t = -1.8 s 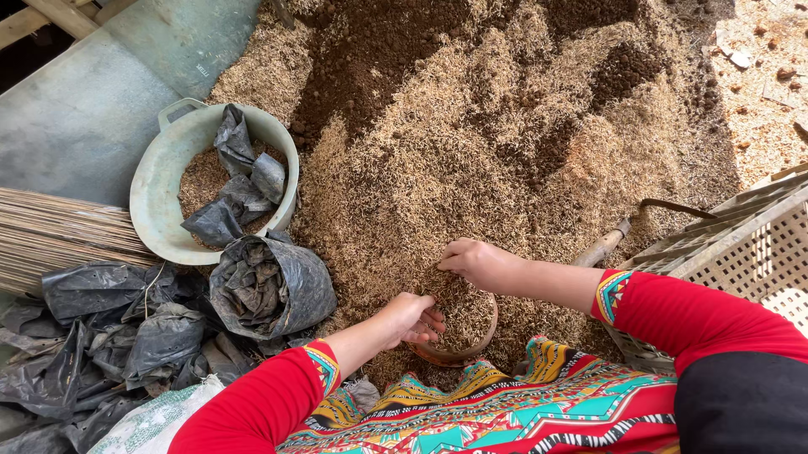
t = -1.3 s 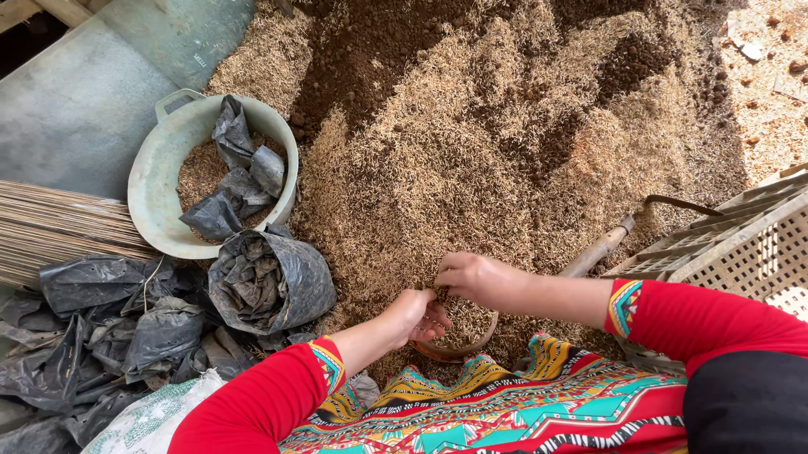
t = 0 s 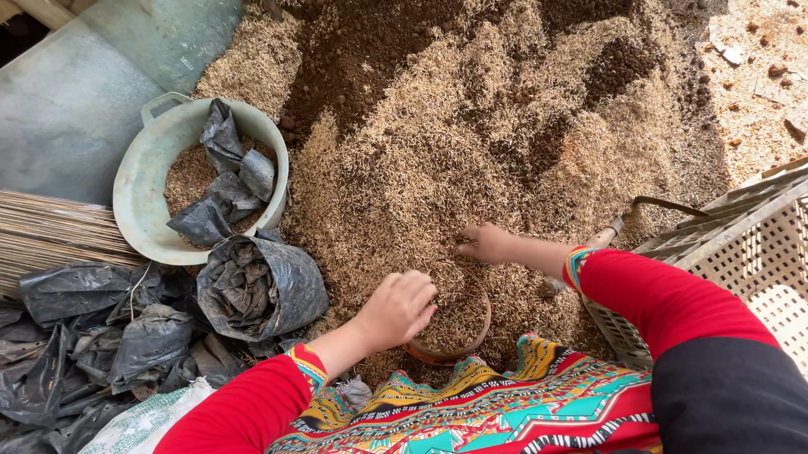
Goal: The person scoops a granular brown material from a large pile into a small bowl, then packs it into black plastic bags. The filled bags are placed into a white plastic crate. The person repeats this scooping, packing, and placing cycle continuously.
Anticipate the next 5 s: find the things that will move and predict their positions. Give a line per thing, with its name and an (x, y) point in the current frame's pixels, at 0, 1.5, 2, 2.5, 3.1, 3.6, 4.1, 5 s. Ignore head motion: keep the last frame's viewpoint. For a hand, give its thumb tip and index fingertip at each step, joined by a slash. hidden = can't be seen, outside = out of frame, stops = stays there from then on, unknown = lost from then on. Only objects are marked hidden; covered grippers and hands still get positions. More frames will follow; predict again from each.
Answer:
small black plastic planting bag: (441, 280) (432, 285) (434, 282) (437, 272) (437, 278) (436, 280) stops
left hand: (434, 309)/(433, 289) (418, 304)/(424, 289) (426, 322)/(443, 301) (431, 314)/(447, 280) (419, 310)/(433, 285) (414, 307)/(430, 291) (413, 309)/(418, 302) (418, 312)/(422, 304)
right hand: (464, 250)/(460, 237) (440, 282)/(434, 268) (439, 280)/(436, 271) (465, 223)/(465, 223) (470, 260)/(450, 247) (460, 266)/(449, 261) (459, 295)/(434, 290) (459, 289)/(439, 286)

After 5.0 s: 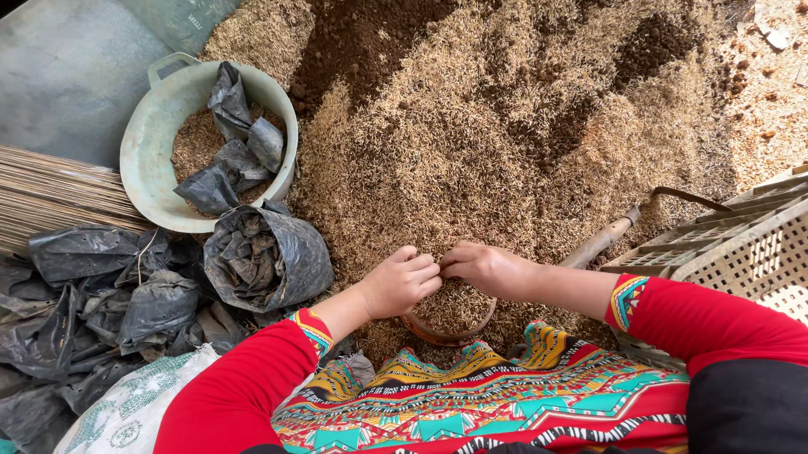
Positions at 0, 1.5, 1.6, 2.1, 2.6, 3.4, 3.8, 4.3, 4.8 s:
small black plastic planting bag: (441, 266) (729, 296) (776, 327) (711, 382) (701, 385) hidden hidden hidden hidden
left hand: (426, 294)/(431, 286) (489, 251)/(466, 271) (499, 257)/(483, 270) (496, 270)/(491, 279) (465, 256)/(464, 269) (356, 254)/(342, 256) (228, 255)/(224, 250) (272, 258)/(278, 245) (299, 238)/(308, 221)
right hand: (468, 273)/(449, 269) (765, 288)/(748, 281) outside/(799, 316) (726, 365)/(720, 359) (725, 385)/(688, 358) (717, 280)/(715, 269) (486, 264)/(439, 264) (426, 276)/(397, 282) (395, 250)/(372, 225)

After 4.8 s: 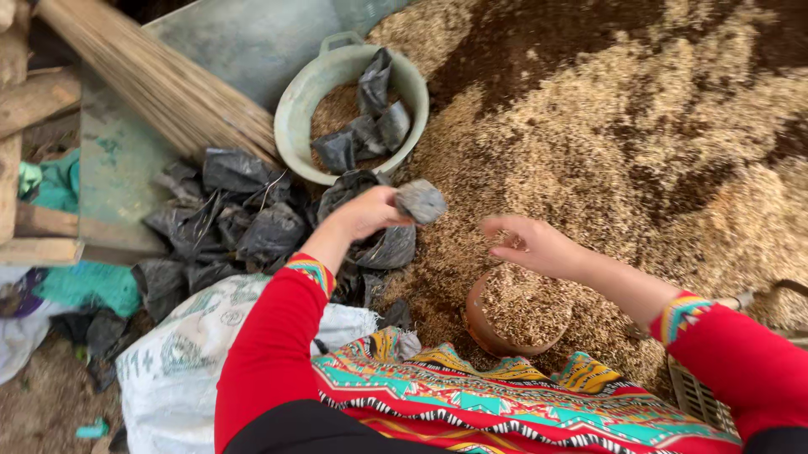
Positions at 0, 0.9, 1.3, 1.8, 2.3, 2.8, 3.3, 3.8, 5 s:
small black plastic planting bag: (420, 202) (518, 246) (523, 251) (518, 264) (532, 287) (529, 282) (521, 284) (522, 280) (534, 287)
left hand: (410, 218)/(421, 205) (505, 242)/(516, 226) (506, 270)/(525, 264) (501, 254)/(515, 249) (513, 284)/(523, 286) (512, 281)/(528, 274) (512, 278)/(522, 277) (508, 285)/(512, 283) (517, 280)/(537, 273)
right hand: (496, 254)/(482, 226) (530, 241)/(530, 235) (523, 264)/(522, 243) (519, 261)/(514, 230) (565, 223)/(575, 225) (551, 248)/(565, 217) (555, 248)/(551, 236) (539, 292)/(530, 260) (560, 272)/(552, 260)

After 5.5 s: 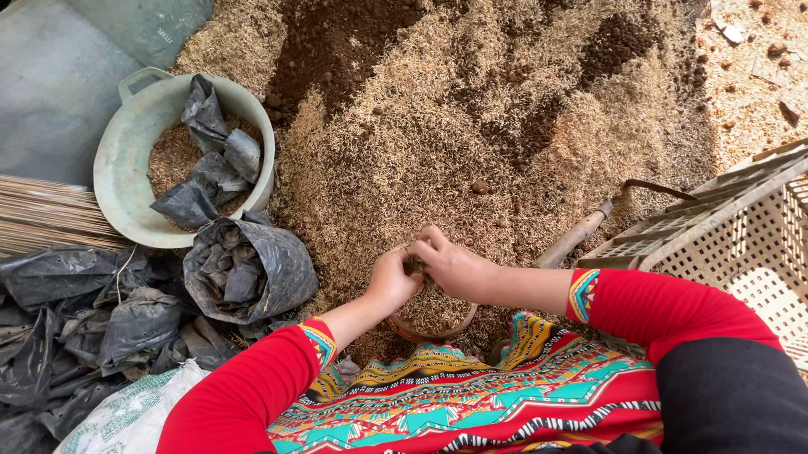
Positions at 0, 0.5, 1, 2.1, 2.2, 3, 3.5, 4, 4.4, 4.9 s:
small black plastic planting bag: (417, 267) (430, 265) (431, 265) (431, 267) (429, 266) (433, 264) (434, 267) (425, 264) (433, 264) (436, 266)
left hand: (416, 278)/(420, 264) (415, 271)/(427, 247) (417, 269)/(424, 261) (414, 266)/(429, 249) (413, 267)/(428, 250) (415, 266)/(432, 249) (421, 266)/(435, 249) (421, 266)/(429, 260) (417, 271)/(431, 250) (417, 258)/(428, 252)
right hand: (430, 270)/(414, 250) (483, 189)/(479, 182) (485, 198)/(476, 178) (455, 238)/(450, 231) (439, 258)/(437, 245) (488, 214)/(495, 211) (445, 241)/(442, 218) (436, 257)/(421, 226) (461, 243)/(448, 247) (454, 240)/(452, 229)

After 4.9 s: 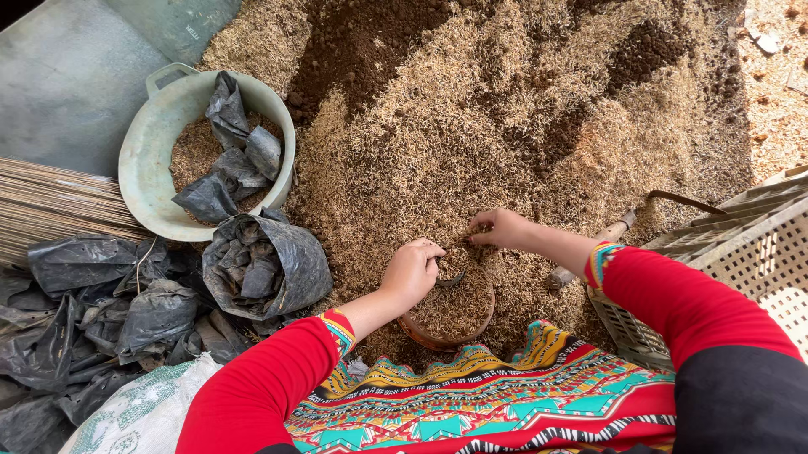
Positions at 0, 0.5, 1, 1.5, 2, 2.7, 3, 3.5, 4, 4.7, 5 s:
left hand: (432, 259)/(443, 253) (427, 262)/(439, 251) (432, 266)/(439, 252) (430, 282)/(439, 270) (424, 282)/(427, 278) (435, 293)/(441, 279) (427, 290)/(442, 276) (422, 286)/(433, 272) (422, 285)/(432, 278) stops
right hand: (469, 242)/(466, 231) (461, 270)/(444, 260) (494, 233)/(486, 225) (472, 247)/(466, 246) (456, 278)/(441, 272) (482, 222)/(467, 228) (491, 263)/(474, 246) (458, 264)/(443, 251) (452, 268)/(442, 265) (465, 291)/(449, 282) (458, 261)/(448, 245)

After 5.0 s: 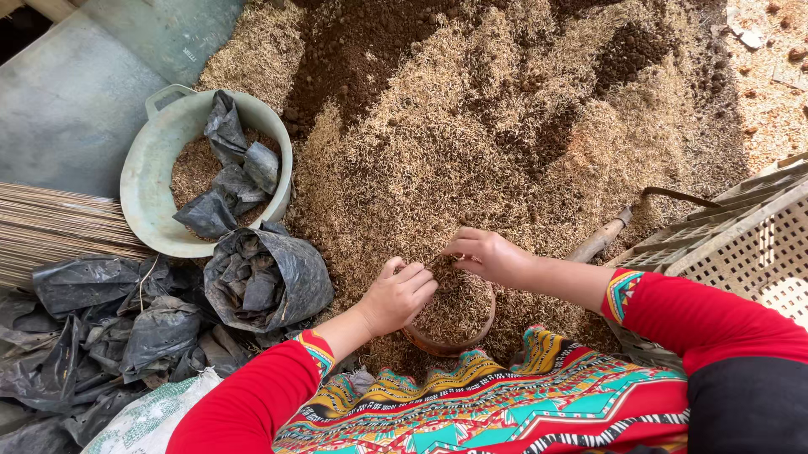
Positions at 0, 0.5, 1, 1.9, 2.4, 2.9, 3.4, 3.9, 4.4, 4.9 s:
small black plastic planting bag: (446, 272) (440, 279) (450, 274) (440, 281) (431, 266) (441, 273) (453, 256) (780, 265) outside outside
left hand: (421, 297)/(431, 287) (422, 296)/(432, 287) (428, 301)/(442, 284) (423, 296)/(429, 290) (437, 273)/(421, 264) (432, 265)/(434, 254) (446, 249)/(444, 250) (644, 198)/(628, 225) (497, 254)/(499, 253) (446, 235)/(443, 238)
right hand: (459, 269)/(448, 253) (459, 286)/(444, 281) (476, 289)/(466, 280) (449, 285)/(440, 283) (443, 266)/(438, 254) (443, 266)/(443, 262) (455, 244)/(465, 254) outside/(797, 250) outside outside

